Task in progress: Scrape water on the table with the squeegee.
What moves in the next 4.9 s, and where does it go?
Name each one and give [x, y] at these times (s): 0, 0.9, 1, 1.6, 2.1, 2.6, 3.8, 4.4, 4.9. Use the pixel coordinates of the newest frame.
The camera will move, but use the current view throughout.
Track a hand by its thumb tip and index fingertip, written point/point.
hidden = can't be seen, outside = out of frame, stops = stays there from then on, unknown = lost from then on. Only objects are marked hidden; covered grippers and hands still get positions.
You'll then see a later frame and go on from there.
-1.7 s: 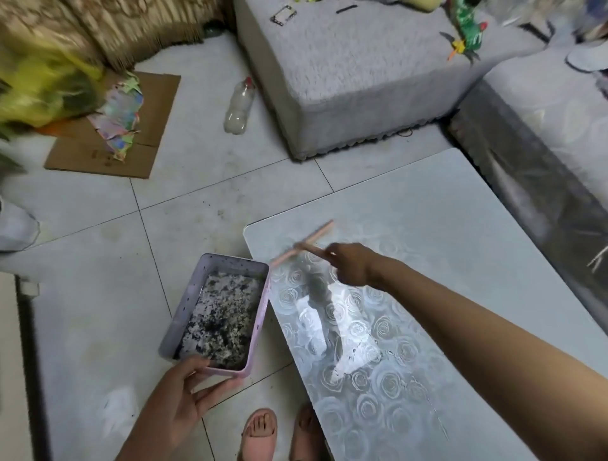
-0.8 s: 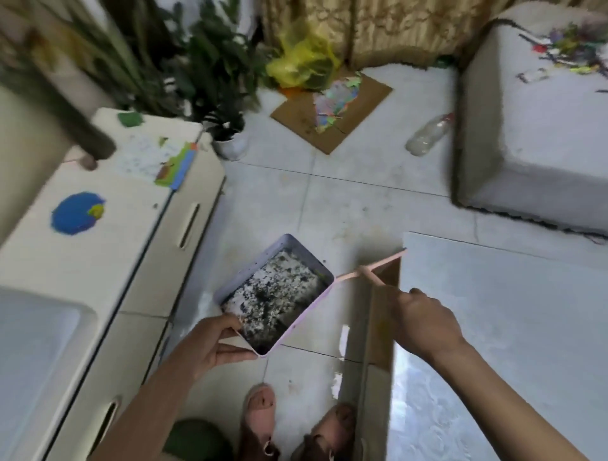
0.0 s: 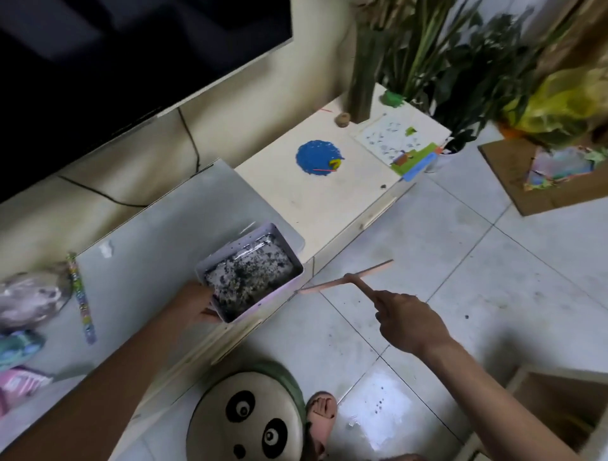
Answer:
purple rectangular plastic container: [251, 272] [214, 264] [214, 264] hidden hidden hidden hidden hidden hidden
pink squeegee: [357, 282] [343, 267] [372, 267] outside outside outside outside outside outside
left hand: [215, 297]/[224, 303] [243, 261]/[233, 248] [298, 253]/[290, 236] [556, 339]/[554, 334] outside outside outside outside outside
right hand: [382, 306]/[364, 285] [378, 304]/[365, 279] [403, 311]/[390, 280] outside outside outside outside outside outside

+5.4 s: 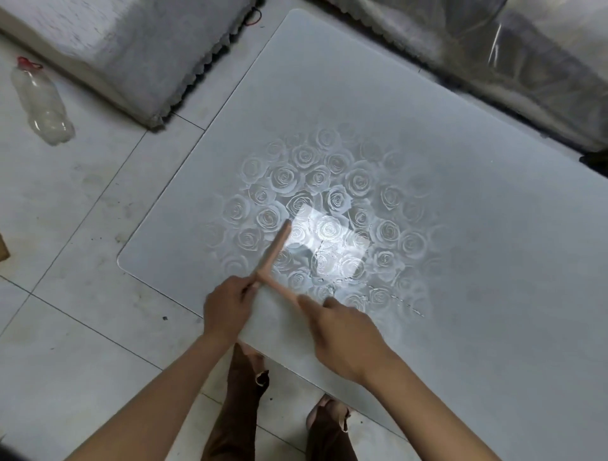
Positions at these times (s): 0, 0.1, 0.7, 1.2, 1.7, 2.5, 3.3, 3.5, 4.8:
pink squeegee: [269, 281] [313, 297] [339, 305] [265, 310] [258, 311] [163, 274] [197, 272] [187, 262] [283, 326]
left hand: [254, 283]/[255, 274] [300, 300]/[302, 289] [324, 304]/[323, 296] [249, 307]/[248, 299] [249, 314]/[250, 304] [157, 271]/[160, 263] [182, 281]/[190, 264] [179, 273]/[183, 258] [263, 325]/[265, 310]
right hand: [315, 324]/[294, 291] [370, 346]/[350, 307] [396, 353]/[372, 324] [305, 360]/[287, 330] [286, 352]/[266, 335] [181, 327]/[163, 300] [220, 312]/[211, 295] [215, 297]/[210, 292] [332, 377]/[312, 361]

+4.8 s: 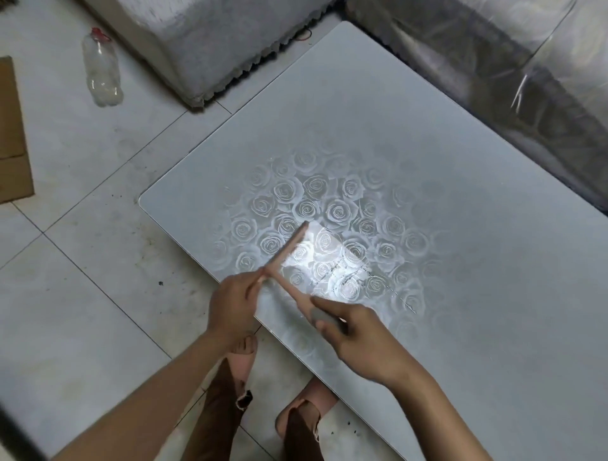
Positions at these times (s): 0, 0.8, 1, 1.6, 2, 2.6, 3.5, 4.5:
pink squeegee: [279, 278] [331, 262] [295, 208] [226, 96] [231, 105] [223, 108] [271, 158] [334, 196]
left hand: [258, 281]/[263, 269] [310, 262]/[312, 251] [276, 214]/[280, 206] [202, 130]/[207, 125] [200, 133]/[214, 138] [192, 133]/[196, 132] [189, 143]/[193, 149] [269, 151]/[251, 162]
right hand: [318, 320]/[301, 304] [382, 305]/[363, 299] [329, 236]/[326, 248] [245, 110]/[247, 120] [247, 131]/[246, 110] [237, 125]/[233, 103] [291, 185]/[280, 154] [359, 238]/[349, 202]

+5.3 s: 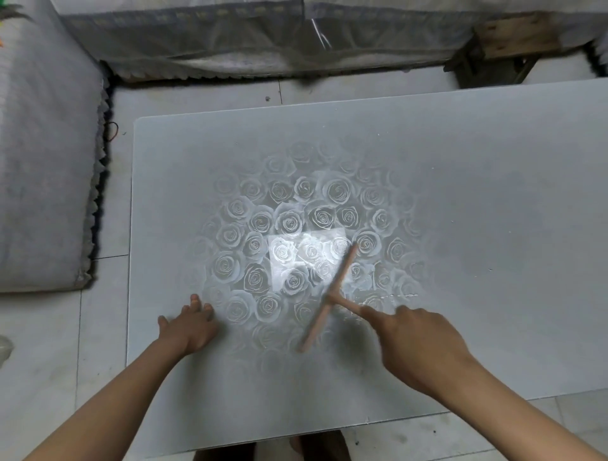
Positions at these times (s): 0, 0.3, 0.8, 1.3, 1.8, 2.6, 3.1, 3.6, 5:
pink squeegee: [340, 301] [207, 276] [132, 230] [94, 196] [107, 161] [100, 148] [135, 137] [172, 127] [266, 172]
left hand: [211, 319]/[210, 304] [184, 301]/[192, 291] [129, 252]/[138, 239] [118, 222]/[140, 220] [110, 204]/[128, 196] [111, 186]/[121, 164] [137, 181]/[145, 155] [155, 183]/[164, 153] [259, 174]/[264, 158]
right hand: [379, 326]/[336, 288] [240, 277]/[224, 268] [166, 240]/[136, 215] [137, 207]/[89, 174] [138, 163]/[91, 137] [138, 135]/[124, 136] [166, 137]/[158, 134] [202, 134]/[192, 129] [290, 194]/[282, 189]

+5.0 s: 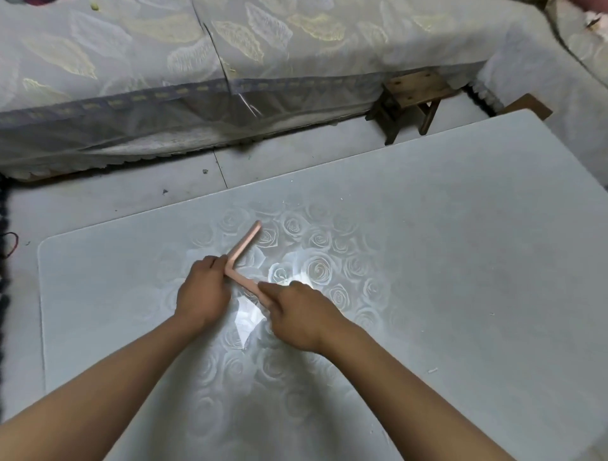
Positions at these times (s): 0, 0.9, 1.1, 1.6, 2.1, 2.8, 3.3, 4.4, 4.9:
pink squeegee: [237, 278] [242, 253] [302, 300] [283, 290] [339, 355] [452, 396] [423, 408] [384, 345] [314, 174]
left hand: [227, 278]/[228, 256] [219, 256]/[220, 241] [276, 313]/[283, 293] [259, 303]/[261, 288] [308, 356]/[313, 346] [402, 400]/[401, 386] [380, 419]/[380, 399] [307, 332]/[298, 310] [259, 264]/[216, 226]
right hand: [279, 306]/[266, 300] [283, 294]/[273, 276] [359, 355]/[345, 333] [339, 344]/[321, 329] [404, 419]/[381, 387] outside/[513, 438] outside/[494, 433] [439, 400]/[421, 357] [342, 185]/[330, 183]

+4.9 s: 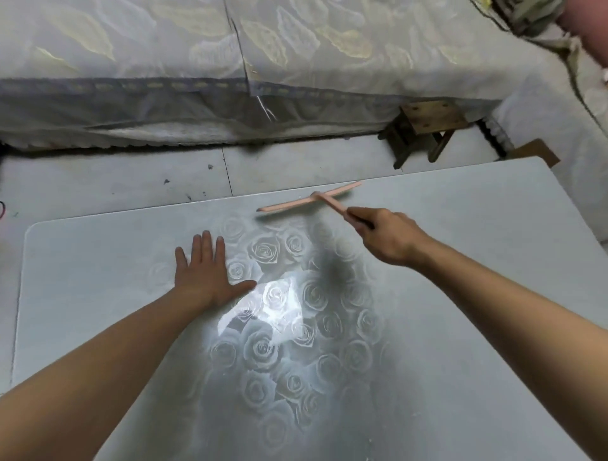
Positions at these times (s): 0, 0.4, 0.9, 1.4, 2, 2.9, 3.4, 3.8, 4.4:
pink squeegee: [326, 199] [315, 204] [305, 192] [284, 193] [295, 229] [356, 231] [349, 260] [323, 280] [349, 323]
left hand: [255, 279]/[215, 233] [259, 283]/[217, 236] [252, 274]/[217, 238] [258, 275]/[220, 234] [260, 289]/[215, 234] [260, 293]/[215, 234] [254, 279]/[217, 236] [248, 285]/[233, 253] [252, 338]/[256, 312]
right hand: [352, 216]/[341, 210] [342, 221]/[322, 217] [341, 210]/[314, 201] [314, 193]/[278, 181] [337, 242]/[298, 219] [387, 253]/[366, 252] [375, 279]/[345, 262] [359, 309]/[321, 265] [382, 351]/[347, 308]

